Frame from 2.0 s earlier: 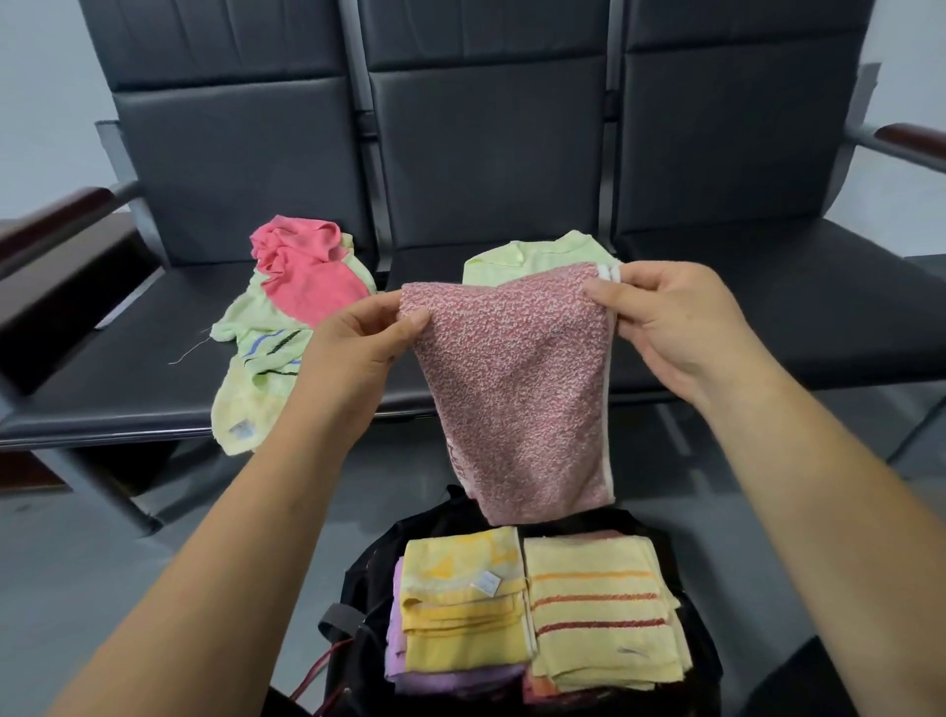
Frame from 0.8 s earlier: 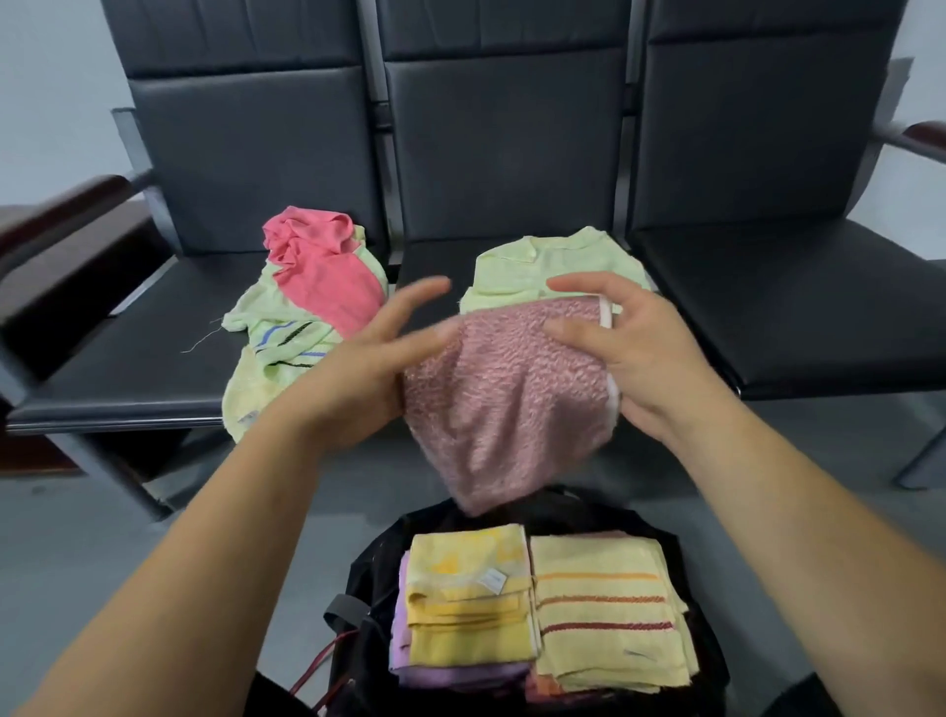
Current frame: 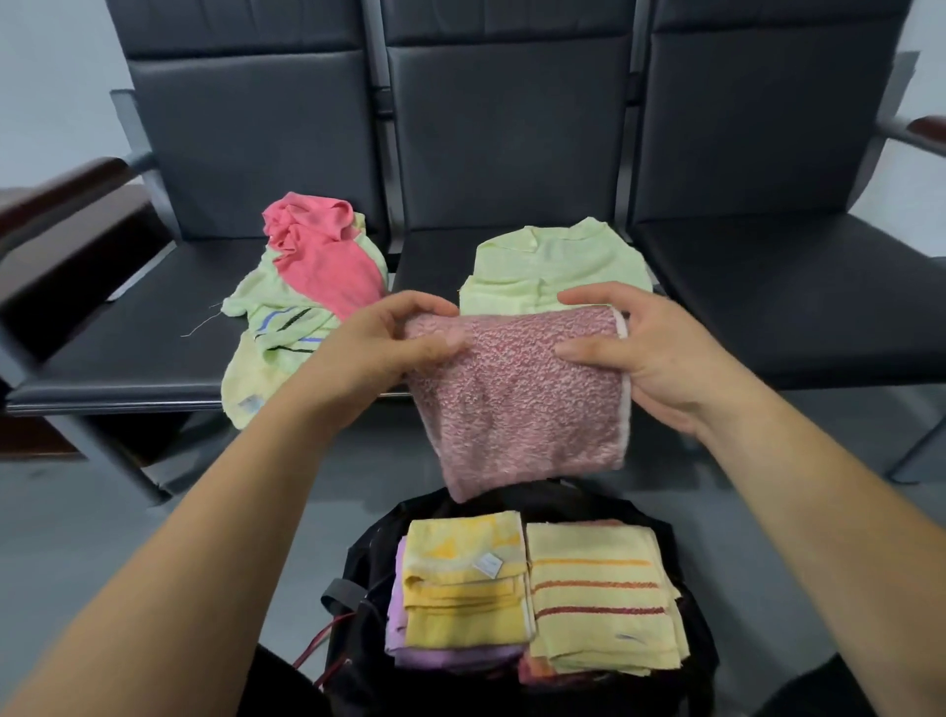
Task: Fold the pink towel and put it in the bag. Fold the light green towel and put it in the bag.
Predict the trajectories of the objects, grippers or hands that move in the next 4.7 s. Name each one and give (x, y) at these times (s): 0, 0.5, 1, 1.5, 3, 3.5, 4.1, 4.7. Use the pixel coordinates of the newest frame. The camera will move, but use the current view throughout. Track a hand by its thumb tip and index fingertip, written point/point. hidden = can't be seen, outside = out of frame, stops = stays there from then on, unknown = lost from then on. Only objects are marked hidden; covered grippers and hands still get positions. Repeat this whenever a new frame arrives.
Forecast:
speckled pink and white towel: (523, 396) (598, 433) (667, 518) (615, 603) (615, 582) stops
plain light green towel: (541, 276) (541, 276) (541, 276) (541, 276) (521, 319) (542, 323) (574, 350) (573, 364)
left hand: (463, 346)/(462, 320) (521, 392)/(507, 374) (572, 416)/(556, 443) (551, 518)/(521, 523) (490, 391)/(483, 406) (495, 373)/(500, 382) (472, 375)/(465, 315) (500, 385)/(463, 400)
right hand: (559, 357)/(553, 305) (623, 423)/(624, 353) (694, 440)/(680, 437) (643, 549)/(643, 549) (547, 387)/(566, 393) (576, 377)/(574, 368) (629, 360)/(622, 383) (588, 408)/(603, 394)

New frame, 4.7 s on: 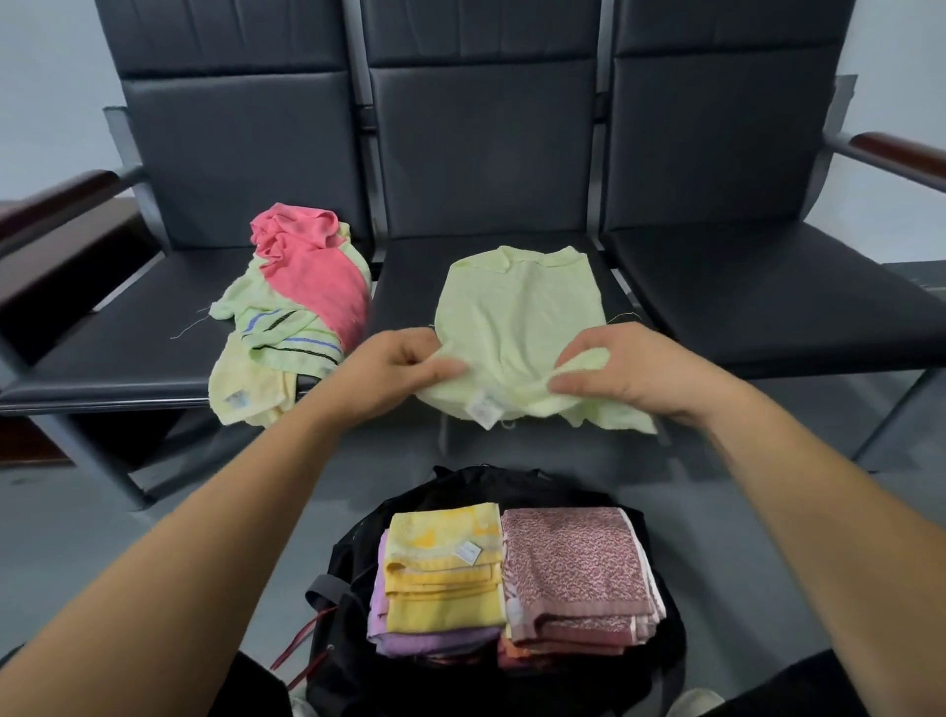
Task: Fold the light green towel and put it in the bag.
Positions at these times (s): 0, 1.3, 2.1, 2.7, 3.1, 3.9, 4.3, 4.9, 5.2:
plain light green towel: (520, 337) (473, 70) (566, 212) (487, 211) (563, 222) (540, 281) (531, 254) (524, 296) (539, 293)
left hand: (466, 366)/(434, 383) outside outside outside outside outside (521, 171)/(532, 178) outside/(518, 41) (423, 5)/(505, 95)
right hand: (543, 384)/(558, 373) outside outside outside outside outside outside (534, 127)/(484, 177) (533, 46)/(509, 69)

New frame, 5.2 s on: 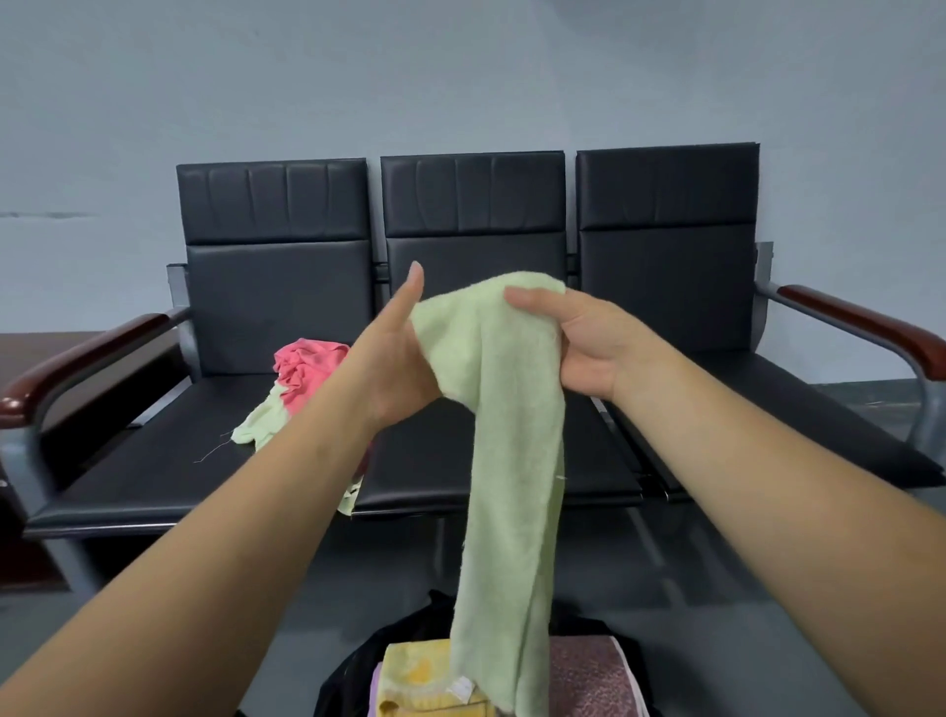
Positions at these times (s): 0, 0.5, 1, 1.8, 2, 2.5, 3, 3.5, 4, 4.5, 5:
plain light green towel: (513, 451) (511, 455) (501, 455) (505, 455) (520, 441) (505, 419) (497, 275) (494, 457) (489, 467) (488, 483) (470, 472)
left hand: (434, 275)/(487, 311) (465, 335)/(492, 344) (460, 367)/(476, 338) (449, 333)/(462, 344) (448, 337)/(462, 328) (454, 305)/(453, 310) (447, 213)/(443, 205) (441, 414)/(447, 404) (444, 416)/(451, 406) (458, 438)/(442, 446) (433, 432)/(434, 428)
right hand: (502, 299)/(489, 298) (542, 320)/(533, 326) (549, 330)/(527, 330) (559, 313)/(546, 332) (569, 324)/(549, 323) (552, 305)/(561, 310) (540, 194)/(550, 194) (540, 414)/(536, 418) (523, 413)/(527, 409) (496, 424)/(511, 430) (494, 433)/(488, 436)

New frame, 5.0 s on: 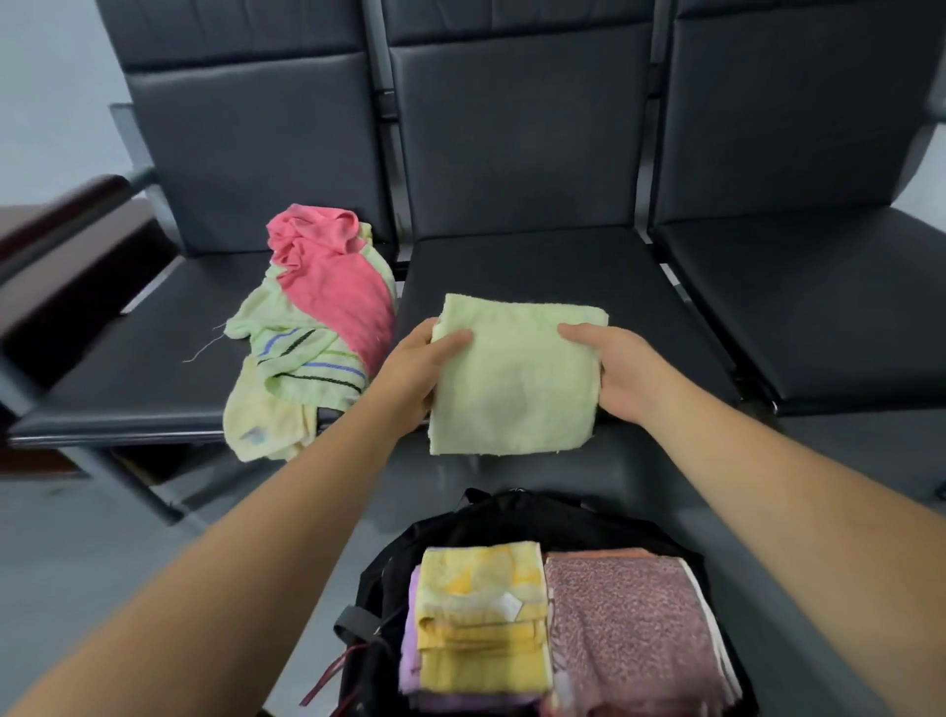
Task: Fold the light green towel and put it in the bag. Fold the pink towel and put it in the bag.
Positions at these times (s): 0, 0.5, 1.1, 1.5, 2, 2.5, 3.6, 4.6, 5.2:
plain light green towel: (514, 375) (467, 686) (454, 679) outside stops
bright coral pink towel: (331, 279) (331, 279) (331, 279) (331, 279) (327, 279) (316, 266) (445, 242) (510, 354) (546, 384)
left hand: (468, 334)/(469, 327) (448, 542)/(443, 531) (406, 571)/(393, 576) (289, 414)/(293, 408) (300, 399)/(294, 375) (298, 392)/(296, 374) outside (282, 128)/(171, 71) (252, 191)/(293, 216)
right hand: (556, 334)/(544, 337) (523, 554)/(530, 538) (530, 547)/(531, 537) (449, 415)/(453, 422) (346, 340)/(364, 346) (333, 276)/(339, 290) outside outside outside

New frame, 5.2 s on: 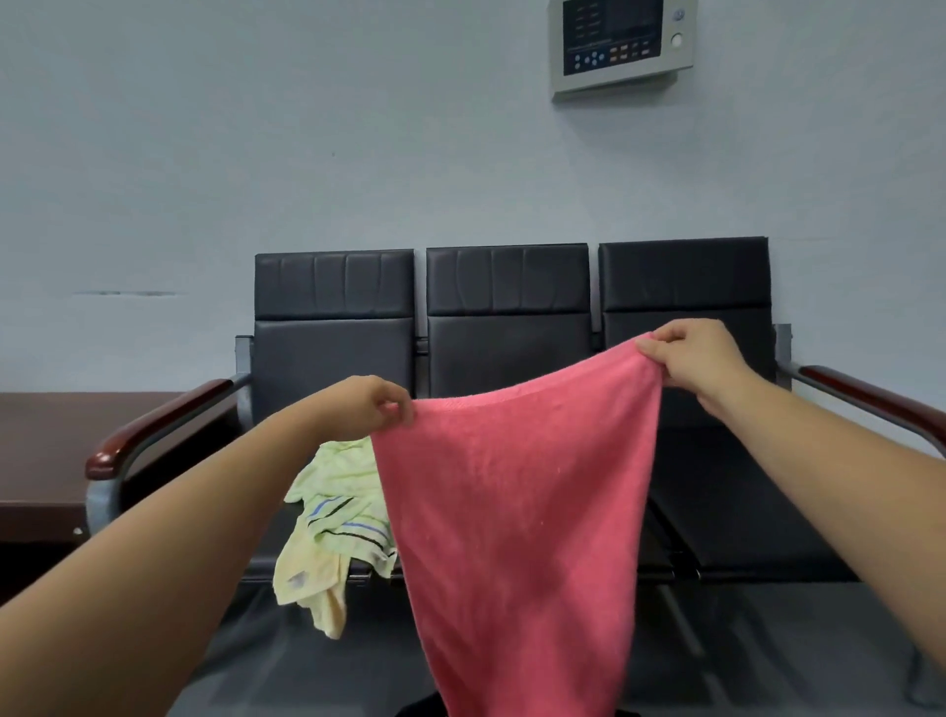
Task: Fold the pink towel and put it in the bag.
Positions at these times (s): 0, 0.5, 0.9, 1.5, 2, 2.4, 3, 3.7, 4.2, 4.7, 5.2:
bright coral pink towel: (520, 532) (510, 543) (486, 544) (509, 519) (493, 481) (496, 492) (506, 484) (507, 526) (505, 545) (497, 538) (511, 531)
left hand: (388, 417)/(405, 429) (477, 365)/(484, 359) (482, 353)/(474, 375) (444, 414)/(442, 429) (446, 325)/(447, 332) (445, 331)/(448, 337) (483, 438)/(489, 439) (464, 416)/(478, 416) (514, 516)/(518, 523) (484, 472)/(497, 475) (494, 490)/(502, 480)
right hand: (637, 343)/(639, 347) (552, 354)/(538, 362) (484, 379)/(488, 388) (562, 366)/(560, 372) (571, 320)/(579, 322) (555, 333)/(542, 330) (537, 324)/(520, 323) (548, 417)/(527, 456) (525, 477)/(511, 476) (517, 489)/(502, 489) (547, 459)/(533, 461)

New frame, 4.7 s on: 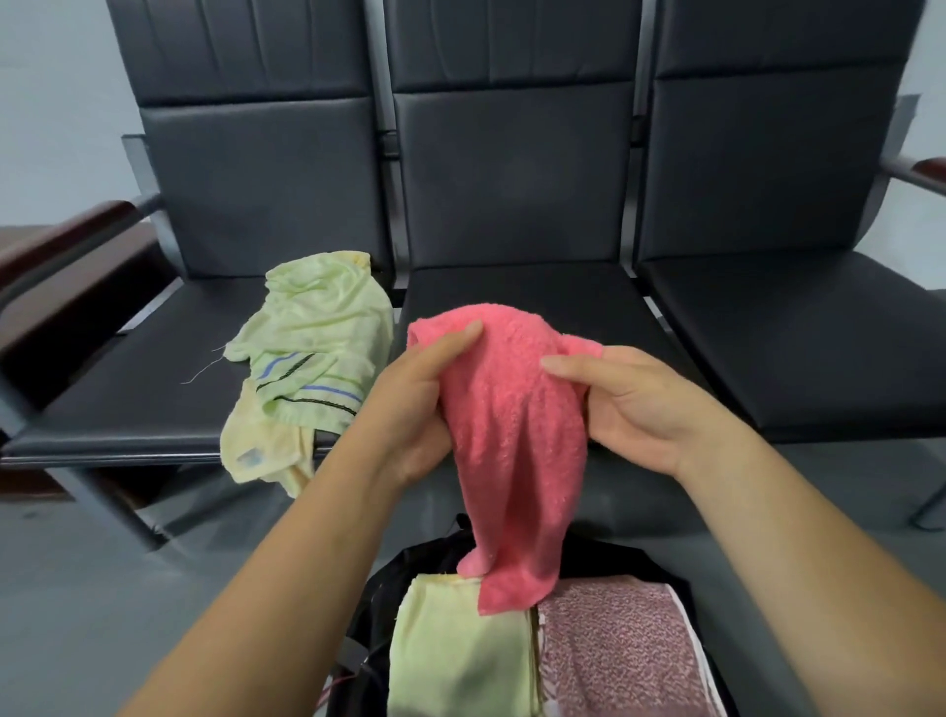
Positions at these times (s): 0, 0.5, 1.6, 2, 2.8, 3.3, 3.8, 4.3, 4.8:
bright coral pink towel: (513, 441) (538, 429) (535, 430) (522, 417) (525, 399) (532, 466) (551, 428) (526, 469) (544, 384)
left hand: (487, 330)/(507, 331) (506, 361)/(517, 340) (478, 335)/(489, 342) (455, 318)/(465, 323) (438, 305)/(451, 292) (452, 334)/(434, 333) (474, 361)/(482, 363) (489, 342)/(484, 297) (489, 323)/(478, 313)
right hand: (543, 355)/(516, 353) (595, 305)/(569, 308) (595, 325)/(571, 338) (614, 305)/(606, 302) (631, 286)/(618, 269) (574, 339)/(571, 291) (566, 361)/(566, 355) (581, 351)/(565, 305) (597, 299)/(599, 289)

